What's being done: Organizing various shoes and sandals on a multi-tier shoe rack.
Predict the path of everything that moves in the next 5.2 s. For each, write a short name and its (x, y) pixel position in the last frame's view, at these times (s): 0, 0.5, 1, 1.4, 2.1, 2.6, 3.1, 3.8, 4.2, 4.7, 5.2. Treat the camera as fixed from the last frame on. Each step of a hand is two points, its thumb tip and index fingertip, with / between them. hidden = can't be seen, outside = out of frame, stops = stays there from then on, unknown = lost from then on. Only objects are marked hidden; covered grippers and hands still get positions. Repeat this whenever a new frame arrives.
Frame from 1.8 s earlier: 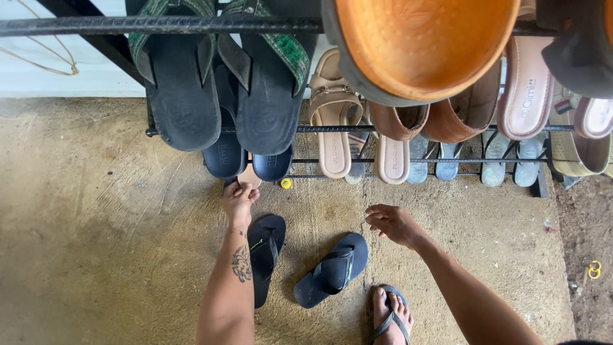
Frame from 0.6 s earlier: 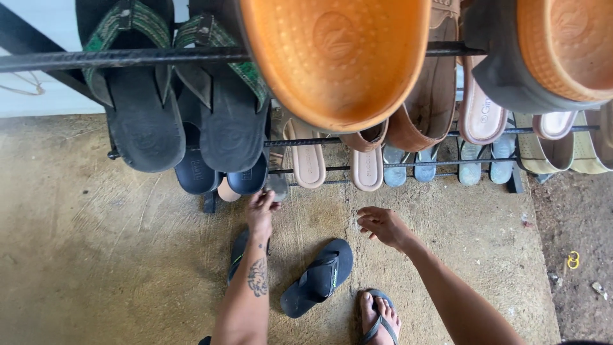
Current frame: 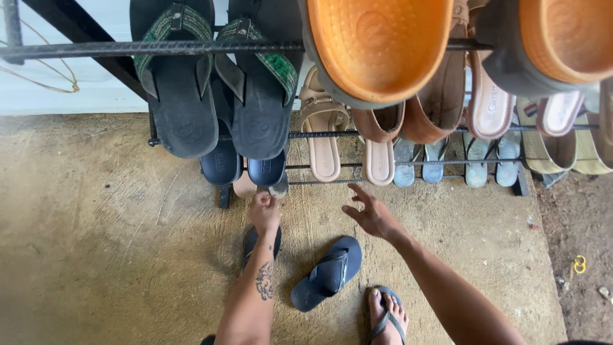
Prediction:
pale pink flip-flop: hidden hidden outside outside outside (351, 231) (289, 164) (288, 152) (292, 169) stops
left hand: (276, 195)/(271, 193) (317, 204)/(307, 191) (328, 226)/(322, 215) (332, 225)/(326, 215) (319, 223)/(312, 215) (293, 233)/(286, 226) (282, 242)/(273, 234) (269, 243)/(261, 235) (273, 237)/(266, 229) (326, 230)/(320, 221) (325, 223)/(321, 216)
right hand: (343, 208)/(348, 183) (364, 221)/(372, 187) (534, 165)/(541, 175) (579, 66)/outside (584, 99)/outside (361, 272)/(379, 243) (288, 191)/(307, 172) (279, 179)/(289, 174) (330, 197)/(350, 189) outside outside

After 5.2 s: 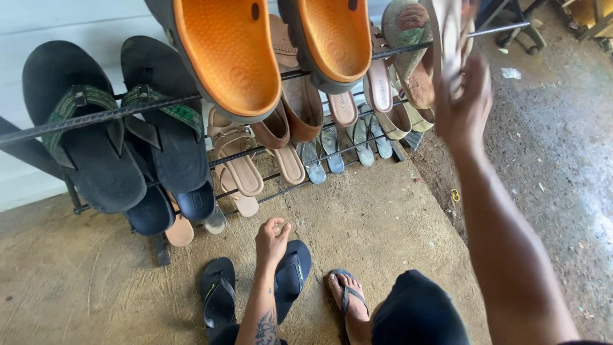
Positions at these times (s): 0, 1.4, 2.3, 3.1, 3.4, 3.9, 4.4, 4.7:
pale pink flip-flop: (239, 195) hidden (251, 208) (251, 206) (250, 206) (245, 206) stops
pale pink flip-flop: (448, 40) hidden (270, 199) (268, 198) stops
left hand: (288, 224)/(281, 222) (245, 219)/(229, 212) (247, 221)/(246, 217) (244, 223)/(230, 216) (246, 221)/(238, 216) (268, 211)/(269, 211) stops
right hand: (441, 78)/(457, 68) (265, 205)/(269, 188) (265, 207)/(267, 183) (302, 183)/(315, 159) (301, 184)/(312, 162) (306, 175)/(323, 156) (321, 172)/(339, 159) (322, 176)/(339, 159)

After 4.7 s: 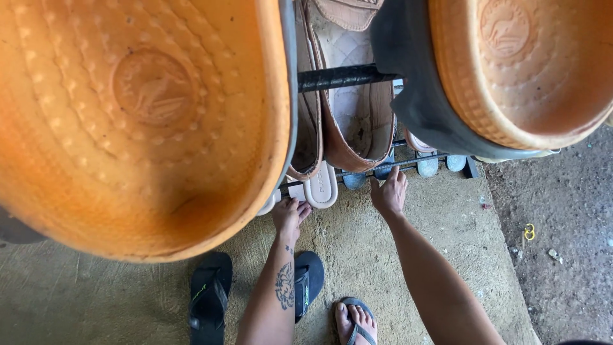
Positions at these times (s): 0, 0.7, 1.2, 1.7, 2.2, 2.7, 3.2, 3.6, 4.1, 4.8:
black flip-flop with green logo: (305, 287) (305, 287) (305, 287) (305, 287) (281, 320) outside outside outside outside outside
left hand: (295, 200)/(300, 198) (289, 203)/(293, 204) (284, 209)/(289, 209) (264, 242)/(262, 243) (257, 305)/(252, 293) outside/(299, 322) (288, 342)/(286, 311) (303, 341)/(294, 305) outside/(266, 332) outside/(238, 322)
right hand: (371, 179)/(399, 163) (370, 179)/(388, 166) (370, 176)/(393, 166) (332, 242)/(335, 228) (297, 286)/(302, 266) (311, 344)/(310, 298) outside/(289, 307) outside/(318, 308) outside/(318, 299) outside/(267, 283)

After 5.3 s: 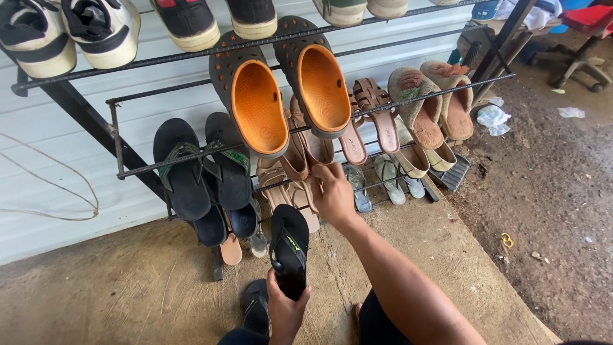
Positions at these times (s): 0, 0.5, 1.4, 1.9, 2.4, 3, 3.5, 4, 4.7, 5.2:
black flip-flop with green logo: (289, 252) (286, 252) (310, 290) (306, 291) (309, 293) (306, 280) hidden hidden (306, 289) (308, 290)
brown loafer: (293, 157) (293, 149) (285, 161) (286, 165) (316, 182) (463, 152) (454, 67) (448, 62) (445, 58) (436, 56)
left hand: (309, 287)/(272, 268) (308, 287)/(268, 268) (302, 327)/(292, 292) (301, 330)/(286, 289) (316, 305)/(292, 281) (321, 287)/(302, 277) unknown
right hand: (315, 180)/(313, 170) (294, 182)/(293, 167) (288, 184)/(289, 177) (295, 182)/(297, 180) (350, 208)/(350, 197) (492, 187)/(494, 177) (461, 101)/(466, 93) (457, 103)/(473, 79) (444, 100)/(491, 76) (453, 93)/(461, 89)

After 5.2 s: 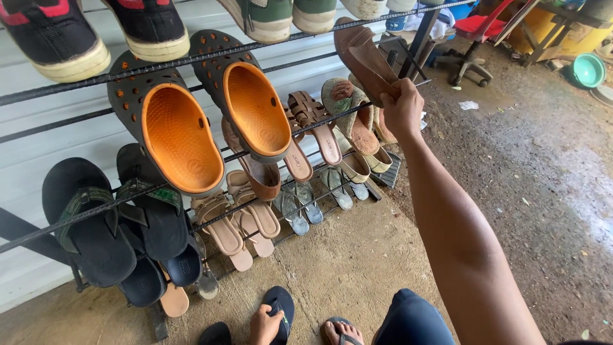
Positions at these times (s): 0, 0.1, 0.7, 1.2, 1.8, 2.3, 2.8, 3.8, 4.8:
black flip-flop with green logo: (278, 314) (278, 314) (278, 320) (276, 332) (276, 330) (281, 316) (277, 317) (279, 329) (280, 327)
brown loafer: (367, 61) (366, 62) (378, 85) stops
brown loafer: (258, 171) (258, 171) (258, 171) (256, 171) (256, 167) (322, 170) (353, 222) (336, 175) (324, 169)
left hand: (282, 311)/(268, 309) (282, 311)/(269, 309) (271, 327)/(262, 310) (270, 326)/(258, 318) (272, 327)/(260, 318) (305, 313)/(297, 304) (317, 313)/(308, 302) (285, 321)/(274, 312) (275, 329)/(264, 320)
right hand: (386, 95)/(393, 91) (385, 95)/(393, 88) (311, 203)/(311, 195) (258, 196)/(283, 174) (266, 193)/(275, 188) (345, 197)/(350, 189) (389, 233)/(386, 227) (348, 200)/(351, 198) (333, 191)/(336, 189)

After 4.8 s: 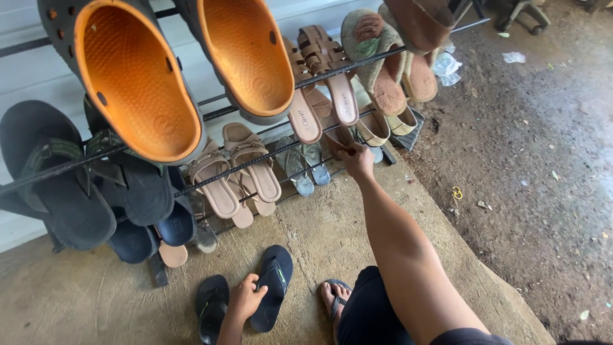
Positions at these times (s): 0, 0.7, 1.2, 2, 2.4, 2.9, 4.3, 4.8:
brown loafer: (420, 20) (420, 20) (415, 21) (384, 189) (329, 174) (297, 140) (299, 129) (299, 129)
left hand: (267, 287)/(257, 277) (277, 278)/(267, 267) (275, 257)/(268, 247) (265, 264)/(257, 255) (263, 269)/(254, 261) (245, 285)/(236, 278) (232, 303)/(219, 298) (234, 313)/(214, 303)
right hand: (340, 152)/(344, 150) (410, 109)/(411, 106) (424, 50)/(439, 23) (406, 232)/(412, 230) (344, 209)/(351, 201) (313, 172)/(319, 164) (274, 286)/(276, 270) (280, 287)/(276, 277)

